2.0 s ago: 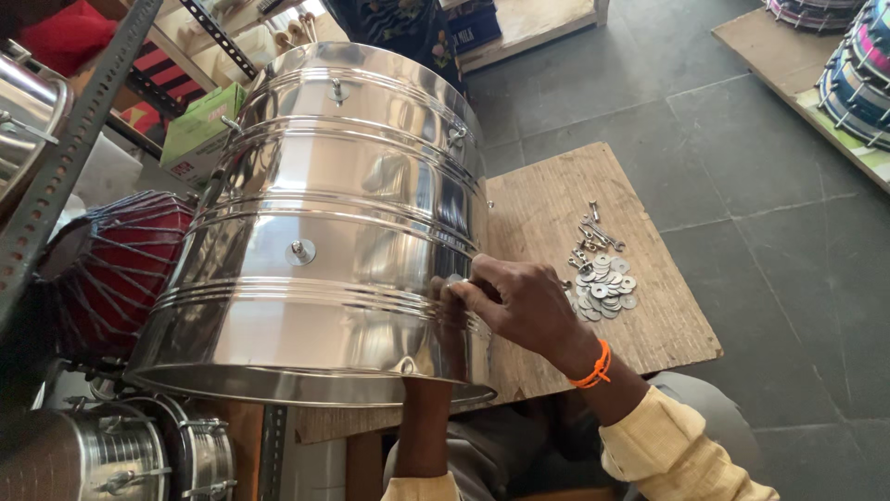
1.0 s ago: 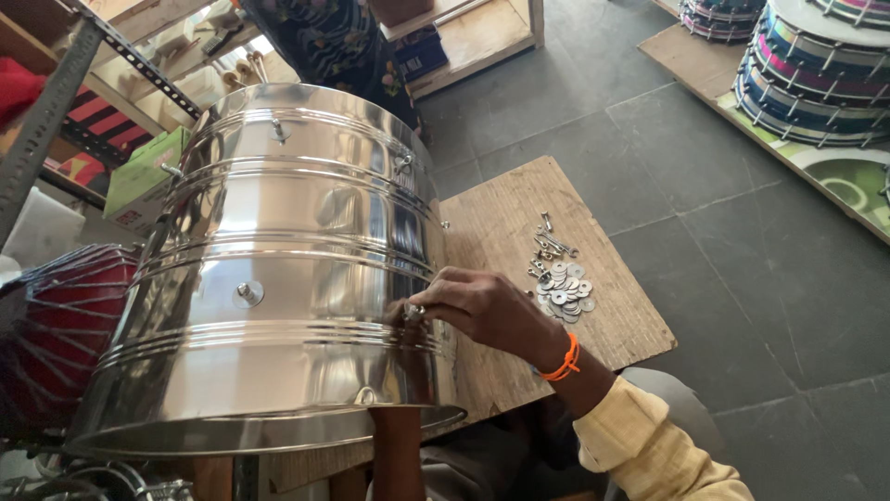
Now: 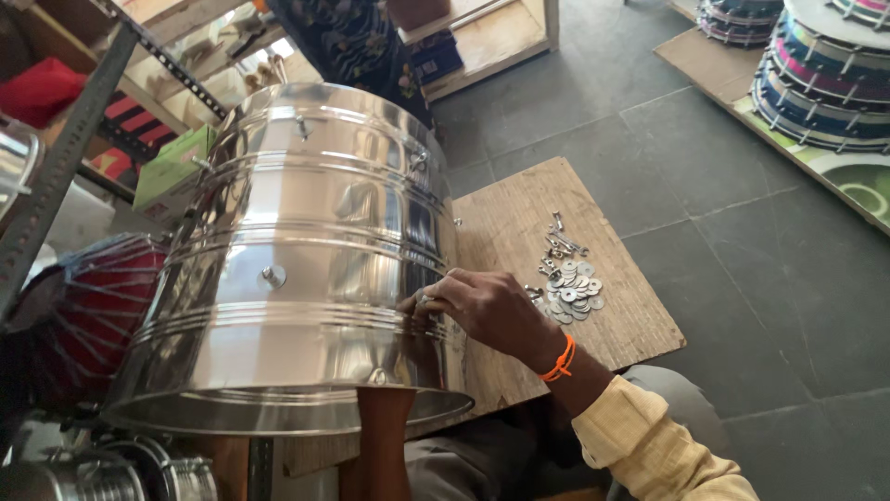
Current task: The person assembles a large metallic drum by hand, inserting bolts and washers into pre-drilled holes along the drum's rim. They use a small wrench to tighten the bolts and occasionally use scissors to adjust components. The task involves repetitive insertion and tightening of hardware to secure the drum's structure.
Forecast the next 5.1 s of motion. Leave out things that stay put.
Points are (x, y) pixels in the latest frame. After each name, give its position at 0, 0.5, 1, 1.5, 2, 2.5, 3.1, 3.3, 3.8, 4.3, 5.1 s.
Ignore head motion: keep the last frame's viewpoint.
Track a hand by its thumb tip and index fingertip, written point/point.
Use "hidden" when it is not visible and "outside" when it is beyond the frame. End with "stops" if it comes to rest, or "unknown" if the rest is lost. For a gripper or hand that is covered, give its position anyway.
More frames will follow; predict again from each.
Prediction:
large shiny steel drum shell: (302, 260) (300, 249) (295, 252) (300, 246) (296, 268) (320, 276) (326, 267) (318, 265) (333, 278) (341, 273) (340, 281)
silver eye bolt: (423, 301) (425, 300) (422, 301) (425, 296) (418, 306) (459, 290) (474, 270) (467, 271) (467, 289) (479, 276) (477, 282)
left hand: (404, 353)/(396, 332) (409, 356)/(400, 327) (404, 349)/(392, 326) (418, 334)/(407, 313) (447, 313)/(437, 295) (475, 293)/(462, 277) (479, 283)/(467, 272) (482, 282)/(471, 271) (489, 276)/(479, 268) (495, 279)/(485, 274) (486, 282)/(480, 271)
right hand: (430, 306)/(434, 295) (429, 302)/(433, 292) (427, 306)/(429, 294) (433, 304)/(435, 291) (427, 311)/(424, 299) (471, 300)/(460, 284) (472, 275)/(494, 287) (475, 285)/(479, 265) (474, 296)/(483, 280) (477, 274)/(499, 285) (476, 279)/(493, 283)

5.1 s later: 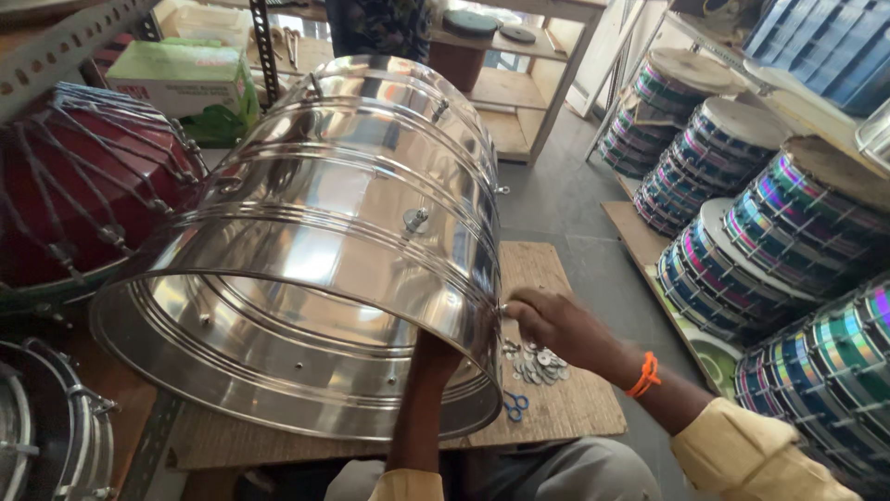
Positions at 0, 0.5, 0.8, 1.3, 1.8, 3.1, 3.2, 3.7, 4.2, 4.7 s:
large shiny steel drum shell: (334, 246) (329, 249) (330, 250) (324, 246) (319, 238) (329, 241) (323, 241) (296, 235) (296, 228) (294, 235)
left hand: (480, 316)/(477, 304) (483, 320)/(480, 306) (477, 322)/(478, 307) (478, 322)/(483, 312) (463, 321)/(471, 305) (484, 319)/(485, 299) (482, 319)/(484, 302) (468, 320)/(475, 305) (452, 314)/(461, 296) (458, 318)/(466, 296)
right hand: (510, 307)/(514, 318) (510, 310)/(516, 316) (501, 308)/(508, 328) (499, 305)/(506, 328) (499, 310)/(505, 330) (505, 327)/(507, 300) (505, 326)/(505, 306) (502, 325)/(503, 304) (500, 322)/(511, 311) (499, 325)/(503, 300)

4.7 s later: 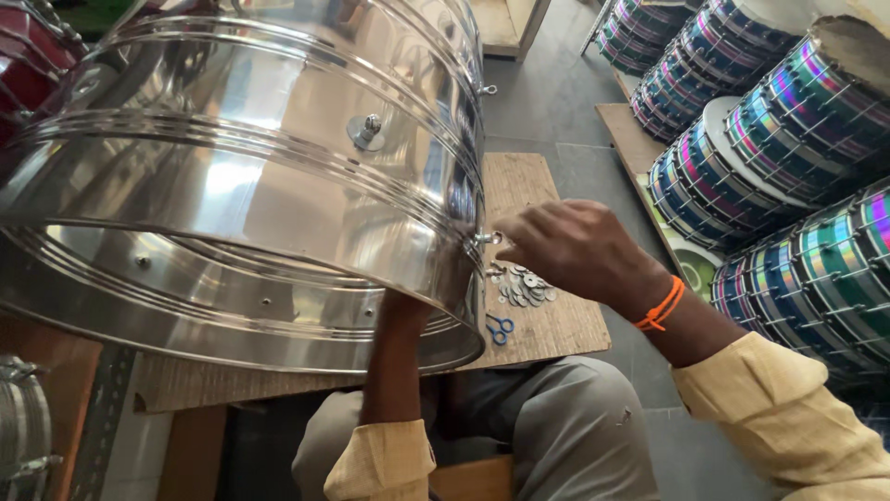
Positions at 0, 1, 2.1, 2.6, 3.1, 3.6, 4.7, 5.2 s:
large shiny steel drum shell: (257, 156) (258, 157) (250, 162) (273, 189) (254, 211) (250, 190) (230, 131) (240, 130)
silver eye bolt: (489, 238) (488, 240) (482, 236) (446, 245) stops
silver eye bolt: hidden hidden hidden hidden hidden hidden (530, 251) (511, 361)
left hand: (454, 246)/(462, 222) (452, 250)/(461, 227) (434, 235)/(448, 215) (380, 240)/(374, 223) (344, 261)/(341, 251) (331, 265)/(328, 258) (287, 286)/(291, 283) (446, 432)/(435, 396)
right hand: (499, 255)/(504, 226) (500, 247)/(506, 227) (496, 243)/(498, 224) (552, 231)/(558, 228) (537, 255)/(542, 247) (506, 247)/(502, 235) (540, 251)/(535, 241) (530, 355)/(521, 347)

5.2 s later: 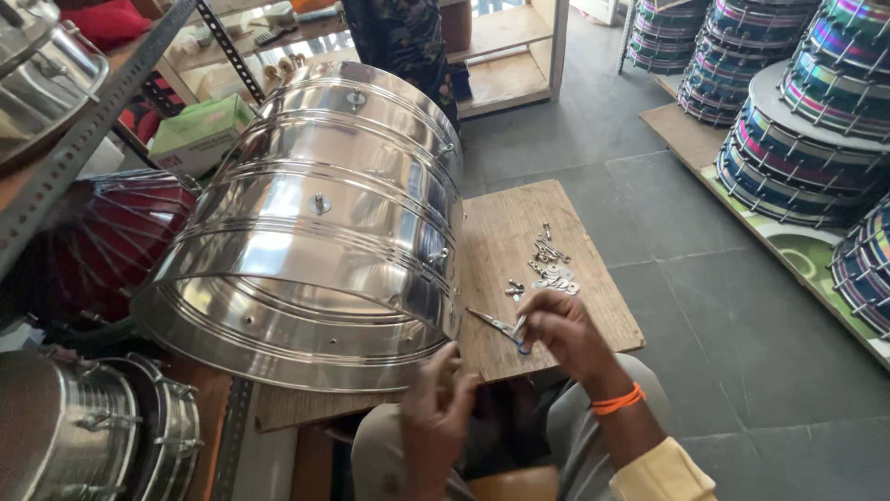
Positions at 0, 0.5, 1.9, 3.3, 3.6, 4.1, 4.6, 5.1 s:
silver eye bolt: (520, 326) (494, 364) (512, 337) (532, 343) (536, 345) (536, 343) (551, 324) (579, 238)
left hand: (465, 379)/(448, 351) (496, 385)/(493, 366) (511, 348)/(509, 345) (523, 345)/(522, 342) (521, 344)/(524, 346) (522, 338)/(524, 339) (511, 335)/(519, 335) (536, 350)/(546, 352)
right hand: (535, 318)/(525, 312) (511, 362)/(501, 354) (527, 341)/(525, 329) (535, 338)/(531, 330) (537, 340)/(532, 335) (536, 336)/(534, 327) (549, 318)/(550, 314) (574, 233)/(567, 232)

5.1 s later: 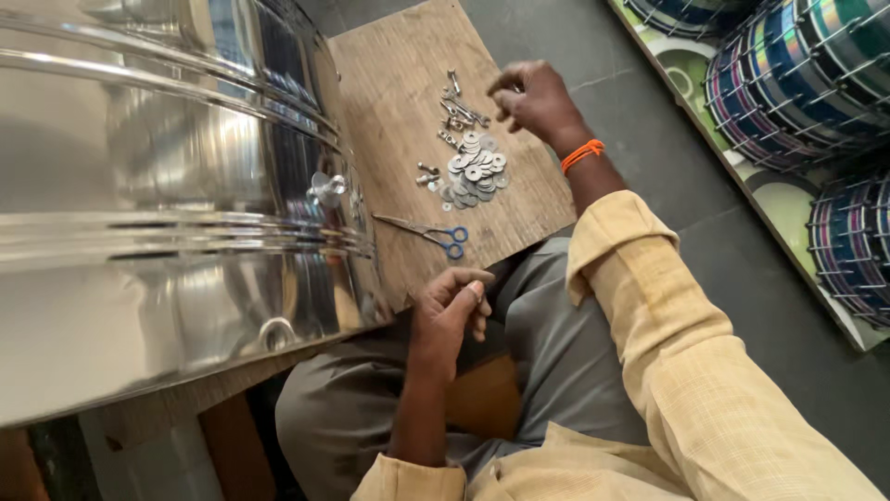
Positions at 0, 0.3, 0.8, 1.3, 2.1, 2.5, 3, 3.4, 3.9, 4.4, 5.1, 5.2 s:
large shiny steel drum shell: (160, 174) (160, 174) (160, 174) (160, 174) (160, 174) (160, 174) (160, 174) (19, 108) (2, 88) outside outside outside
silver eye bolt: (502, 92) (471, 110) (471, 110) (471, 110) (471, 110) (471, 110) (471, 110) (471, 110) (471, 110) (471, 110) hidden hidden
flat metal washer: hidden hidden hidden (481, 138) (441, 258) (442, 283) hidden hidden hidden hidden hidden hidden
blue-handled scissors: (427, 232) (427, 232) (427, 232) (427, 232) (427, 232) (427, 232) (417, 225) (431, 200) (498, 153) (475, 198) (384, 219) (373, 215)
left hand: (476, 282)/(489, 280) (467, 285)/(481, 281) (474, 293)/(487, 280) (475, 287)/(484, 281) (436, 265)/(439, 273) (434, 281)/(437, 274) (394, 331)/(372, 348) (354, 262)/(324, 248) (146, 277)/(43, 254) (6, 309)/outside (367, 269)/(321, 238) (373, 266)/(324, 234)
right hand: (503, 93)/(492, 91) (524, 130)/(522, 126) (485, 134)/(484, 125) (478, 143)/(483, 142) (456, 265)/(454, 249) (455, 212)/(449, 187) (429, 224)/(423, 215) (423, 211)/(425, 203) (479, 167)/(463, 141) (447, 206)/(427, 179) (409, 214)/(401, 204) (387, 240)/(393, 216)

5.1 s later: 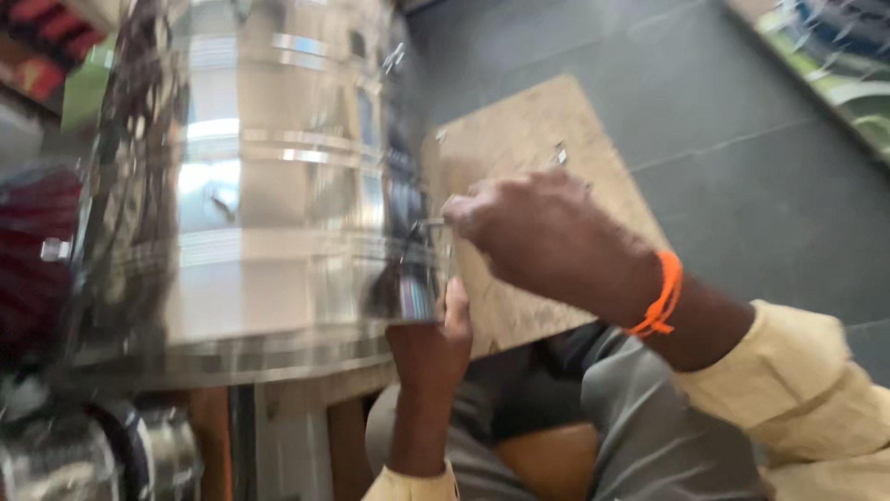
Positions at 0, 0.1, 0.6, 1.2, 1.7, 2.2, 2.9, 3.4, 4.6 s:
large shiny steel drum shell: (250, 174) (245, 186) (260, 190) (268, 193) (239, 171) (244, 193) (242, 203) (243, 201) (253, 185)
blue-handled scissors: (448, 221) (445, 221) (459, 189) (449, 195) (471, 200) (476, 199) (482, 194) (455, 202) (506, 189)
left hand: (457, 279)/(427, 254) (462, 280)/(430, 252) (473, 274)/(457, 266) (488, 249)/(464, 249) (472, 256)/(456, 269) (470, 270)/(456, 258) (474, 273)/(467, 277) (480, 269)/(475, 293) (494, 265)/(481, 299)
right hand: (481, 234)/(476, 227) (466, 252)/(471, 235) (469, 177)/(469, 178) (440, 148)/(437, 143) (498, 218)/(489, 200) (484, 201)/(490, 182) (471, 192)/(490, 198) (481, 198)/(480, 180) (499, 188)/(504, 205)

